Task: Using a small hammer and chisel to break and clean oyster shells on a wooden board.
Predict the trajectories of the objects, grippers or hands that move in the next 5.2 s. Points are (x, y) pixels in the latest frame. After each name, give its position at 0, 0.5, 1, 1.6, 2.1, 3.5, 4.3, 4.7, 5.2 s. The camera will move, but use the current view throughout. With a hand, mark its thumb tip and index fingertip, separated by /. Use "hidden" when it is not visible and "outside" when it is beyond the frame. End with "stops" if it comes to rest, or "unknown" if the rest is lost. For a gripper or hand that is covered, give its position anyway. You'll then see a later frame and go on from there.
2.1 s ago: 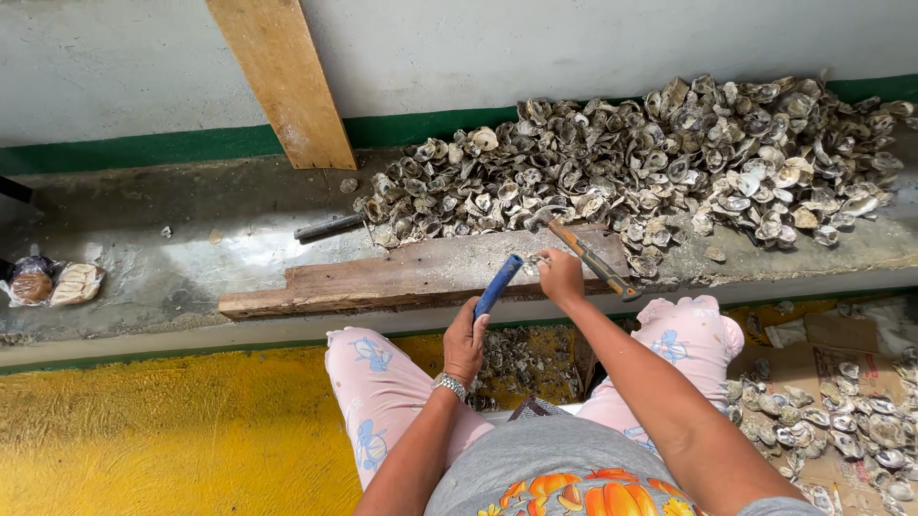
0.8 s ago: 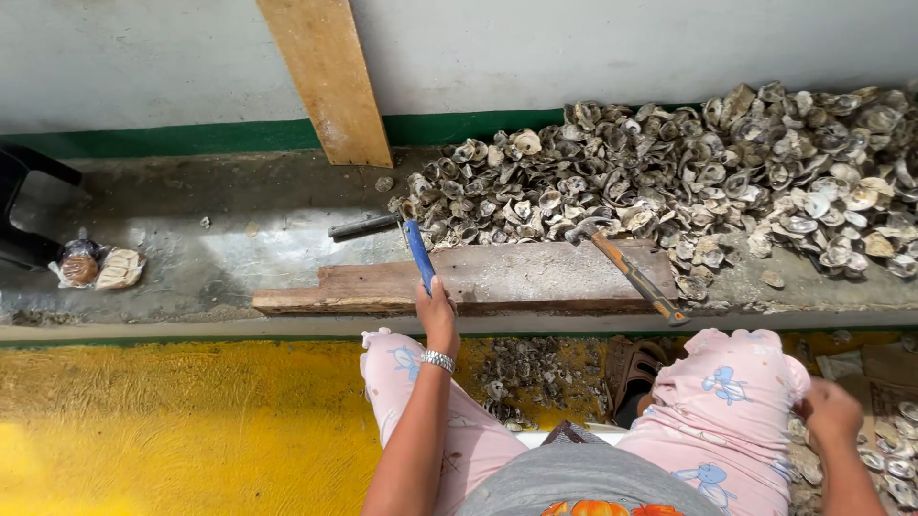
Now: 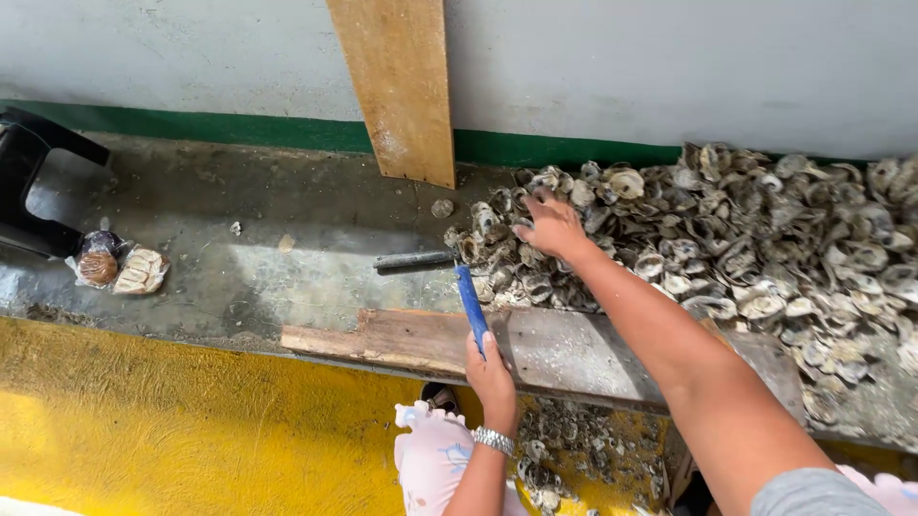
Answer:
blue-handled chisel tool: (472, 305) (471, 306) (482, 304) (517, 306) (581, 327) (634, 330) (611, 351) (547, 340) (553, 341)
claw hammer with orange and black handle: (713, 333) (713, 333) (713, 333) (713, 333) (682, 330) (754, 378) (724, 349) (729, 359) (729, 359)
oyster shell: hidden hidden hidden (628, 369) (705, 366) (705, 366) (705, 366) (657, 348) (781, 459)
left hand: (486, 334)/(492, 328) (484, 331)/(484, 325) (494, 329)/(491, 324) (521, 336)/(517, 329) (575, 356)/(564, 348) (617, 358)/(605, 341) (592, 388)/(584, 368) (535, 372)/(527, 360) (544, 370)/(538, 358)
right hand: (515, 230)/(523, 199) (497, 211)/(502, 180) (547, 278)/(537, 251) (614, 348)/(601, 322) (695, 372)/(717, 365) (730, 421)/(750, 395) (692, 367)/(709, 366) (628, 293)/(612, 317) (724, 374)/(717, 377)

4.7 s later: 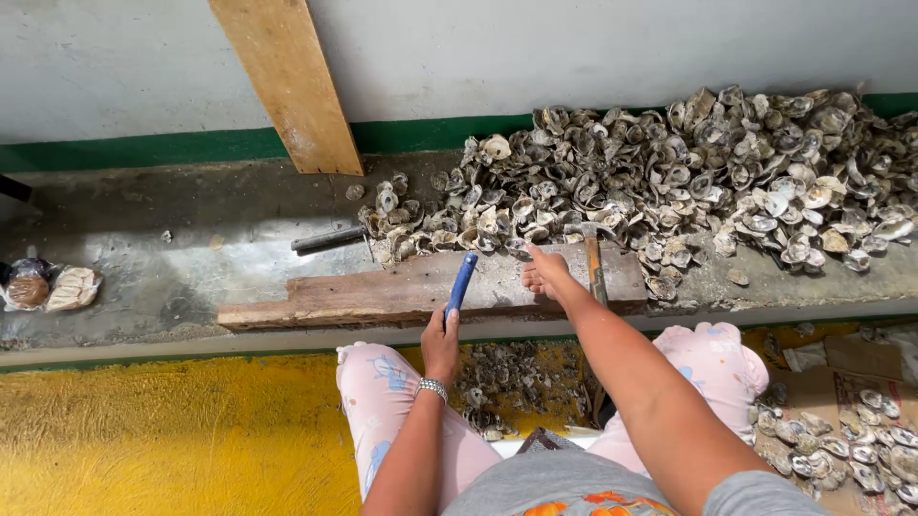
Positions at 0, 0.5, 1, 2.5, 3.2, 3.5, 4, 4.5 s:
blue-handled chisel tool: (460, 284) (465, 284) (451, 280) (448, 282) (496, 282) stops
claw hammer with orange and black handle: (594, 265) (594, 265) (594, 265) (594, 265) (600, 279) (599, 272) (554, 293) (562, 288)
oyster shell: (521, 251) (576, 278) hidden hidden hidden hidden hidden hidden
oyster shell: hidden hidden hidden (508, 228) (510, 288) stops
left hand: (453, 310)/(449, 305) (460, 306)/(457, 302) (452, 303)/(450, 302) (458, 302)/(455, 301) (487, 304)/(478, 300) stops
right hand: (528, 244)/(521, 268) (598, 284)/(595, 288) (801, 512)/outside (523, 223)/(519, 218) (599, 308)/(611, 306) (604, 319)/(613, 310) (573, 337)/(579, 316) (576, 332)/(582, 305)

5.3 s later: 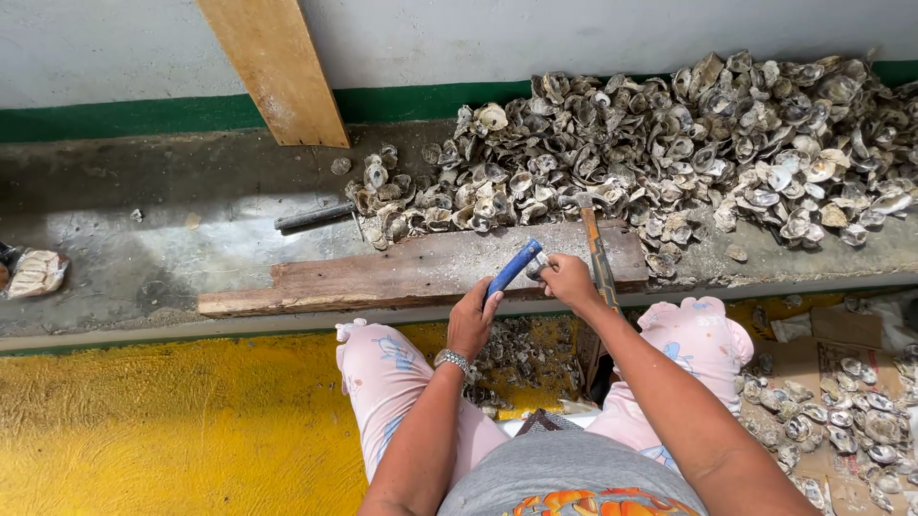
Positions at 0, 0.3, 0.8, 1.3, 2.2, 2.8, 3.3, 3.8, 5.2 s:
blue-handled chisel tool: (512, 269) (510, 267) (522, 277) (498, 263) (460, 246) (417, 256) (428, 263) (491, 251) (506, 256)
oyster shell: (538, 265) (541, 260) (557, 270) (556, 266) (707, 266) hidden hidden hidden hidden
oyster shell: hidden hidden hidden hidden hidden hidden hidden (469, 155) (520, 253)
left hand: (499, 293)/(492, 278) (498, 291)/(489, 277) (503, 298)/(497, 281) (484, 289)/(481, 274) (455, 275)/(450, 265) (439, 272)/(433, 277) (449, 280)/(443, 282) (477, 286)/(468, 267) (498, 277)/(489, 273)
right hand: (539, 266)/(539, 274) (547, 262)/(542, 256) (553, 267)/(548, 256) (564, 271)/(563, 256) (714, 277)/(720, 258) (755, 414)/(754, 428) (553, 190)/(549, 186) (475, 178)/(460, 153) (587, 264)/(596, 267)

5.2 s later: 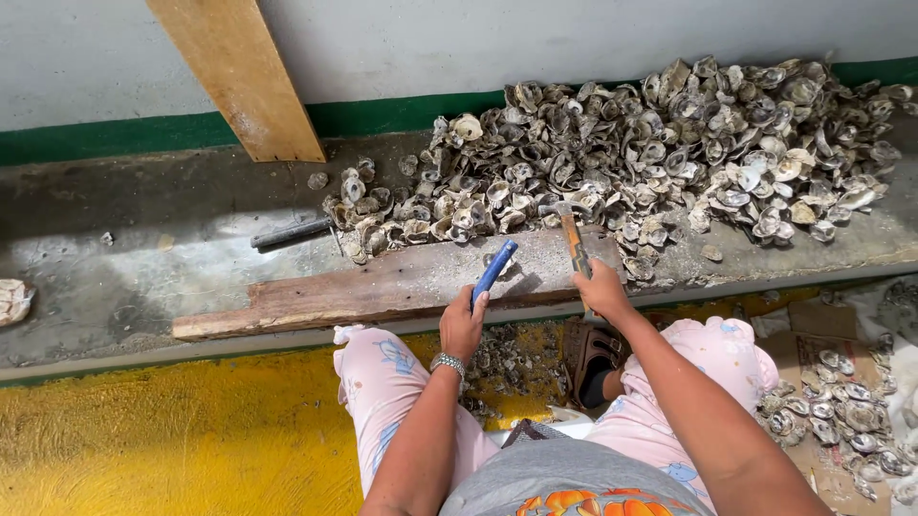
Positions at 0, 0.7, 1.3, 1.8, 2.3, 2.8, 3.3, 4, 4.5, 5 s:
blue-handled chisel tool: (492, 271) (499, 272) (501, 271) (493, 272) (502, 272) (456, 261) (428, 265) (405, 280) (412, 277) (414, 275)
claw hammer with orange and black handle: (577, 251) (611, 266) (591, 256) (584, 243) (592, 250) stops
oyster shell: (502, 267) (502, 267) (502, 267) (502, 267) (531, 268) (658, 260) hidden hidden hidden hidden
left hand: (485, 293)/(476, 289) (490, 291)/(479, 286) (491, 294)/(481, 287) (485, 295)/(479, 293) (489, 298)/(484, 292) (452, 289)/(449, 291) (433, 291)/(434, 295) (423, 301)/(416, 303) (430, 299)/(423, 299) (431, 295)/(427, 298)
right hand: (574, 275)/(584, 277) (599, 307)/(606, 282) (592, 295)/(601, 268) (579, 259)/(581, 258) (533, 272)/(535, 247) (663, 268)/(662, 241) (762, 473)/(777, 461) (611, 214)/(604, 210) (433, 210)/(438, 206) (482, 228)/(485, 226)

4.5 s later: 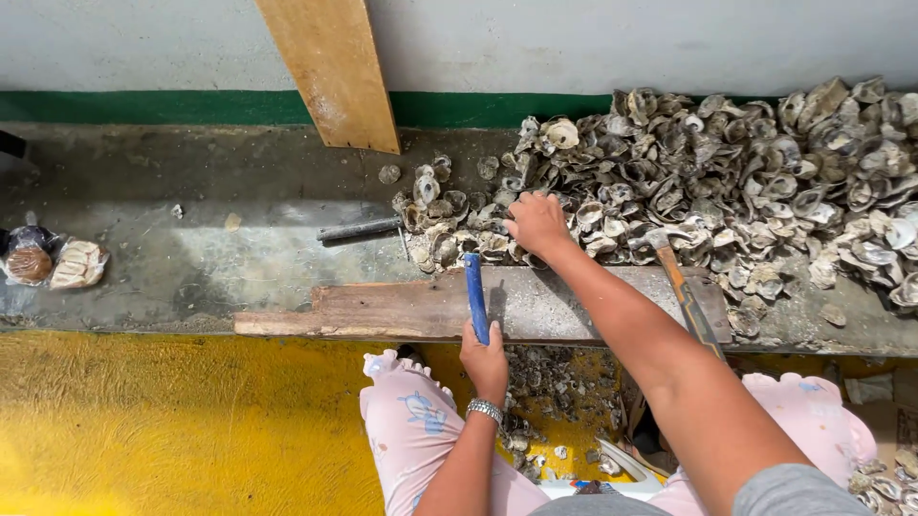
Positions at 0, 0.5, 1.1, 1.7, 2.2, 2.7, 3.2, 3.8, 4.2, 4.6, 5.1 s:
blue-handled chisel tool: (476, 295) (479, 294) (551, 302) (561, 304) (556, 303) (568, 315) (541, 296) (457, 284) (441, 290) (443, 288) (450, 291)
claw hammer with orange and black handle: (684, 297) (684, 297) (671, 284) (707, 311) (666, 292) (628, 297) stops
oyster shell: hidden (545, 256) (573, 307) (573, 307) (573, 307) (593, 318) (657, 308) hidden hidden hidden hidden
left hand: (494, 323)/(486, 320) (496, 319)/(491, 321) (538, 325)/(528, 319) (546, 326)/(532, 320) (540, 325)/(531, 320) (550, 338)/(540, 328) (525, 324)/(519, 317) (462, 315)/(464, 332) (452, 316)/(457, 328) (458, 318)/(446, 312) (467, 327)/(454, 318)
right hand: (507, 221)/(512, 216) (560, 248)/(562, 245) (670, 321)/(696, 305) (696, 357)/(724, 325) (662, 325)/(672, 304) (587, 322)/(604, 305) (663, 307)/(661, 299) (845, 484)/(849, 512) (851, 420)/(841, 417) (723, 302)/(724, 284) (625, 276)/(619, 267)

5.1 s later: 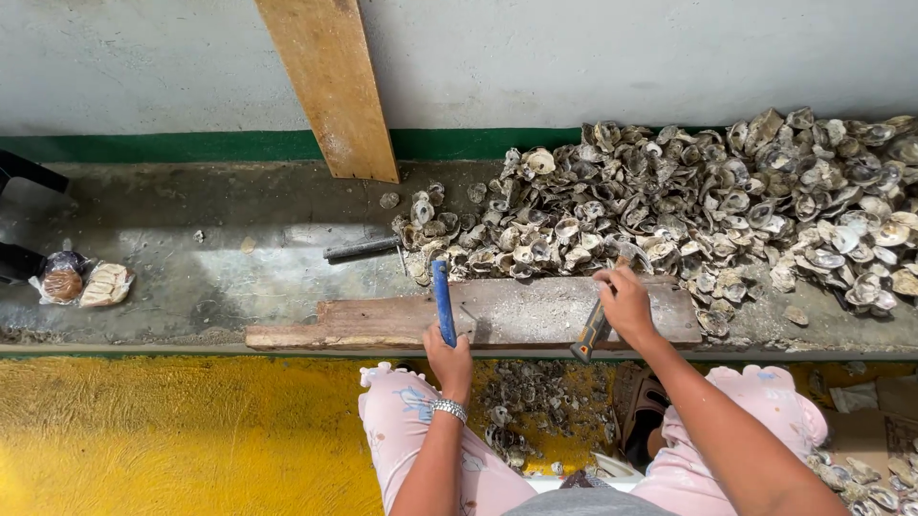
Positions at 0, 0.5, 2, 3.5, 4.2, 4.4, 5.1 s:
blue-handled chisel tool: (443, 301) (447, 303) (498, 309) (516, 320) (483, 311) (481, 308) (491, 308)
claw hammer with orange and black handle: (598, 315) (598, 315) (596, 295) (599, 288) (607, 294) stops
oyster shell: hidden (489, 209) (514, 306) (514, 306) (624, 308) (818, 380) hidden
left hand: (459, 334)/(447, 325) (463, 333)/(456, 333) (488, 330)/(482, 332) (501, 342)/(492, 343) (483, 344)/(470, 343) (480, 342)/(469, 340) (487, 342)/(471, 331)
right hand: (602, 283)/(597, 276) (501, 216)/(487, 215) (583, 318)/(600, 311) (593, 311)/(605, 312) (636, 311)/(633, 313) (812, 372)/(820, 383) (639, 337)/(646, 301)

